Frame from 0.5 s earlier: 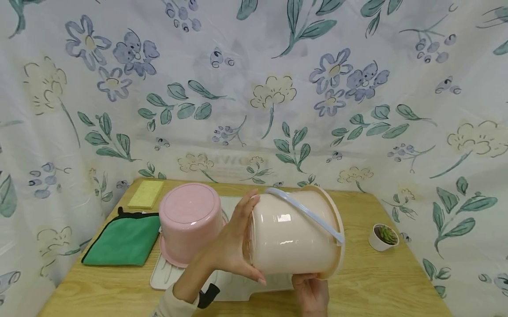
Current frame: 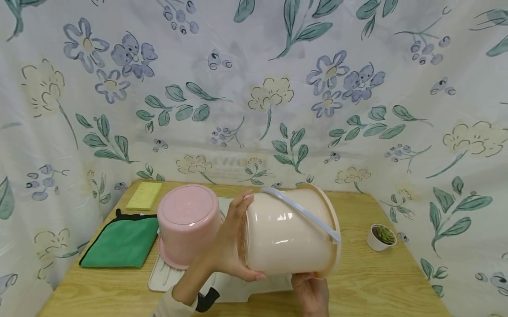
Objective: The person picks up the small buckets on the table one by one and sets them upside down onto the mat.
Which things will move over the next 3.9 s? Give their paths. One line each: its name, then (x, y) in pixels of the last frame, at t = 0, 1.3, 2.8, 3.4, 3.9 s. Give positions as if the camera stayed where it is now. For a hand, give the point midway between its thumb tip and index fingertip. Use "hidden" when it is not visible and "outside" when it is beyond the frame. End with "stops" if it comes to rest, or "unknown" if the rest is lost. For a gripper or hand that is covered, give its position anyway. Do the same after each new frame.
cream plastic bucket with blue handle: (291, 232) (271, 213) (269, 226) (270, 226) hidden
left hand: (255, 236) (256, 216) (270, 220) (282, 215) unknown
right hand: (310, 260) (288, 267) stops

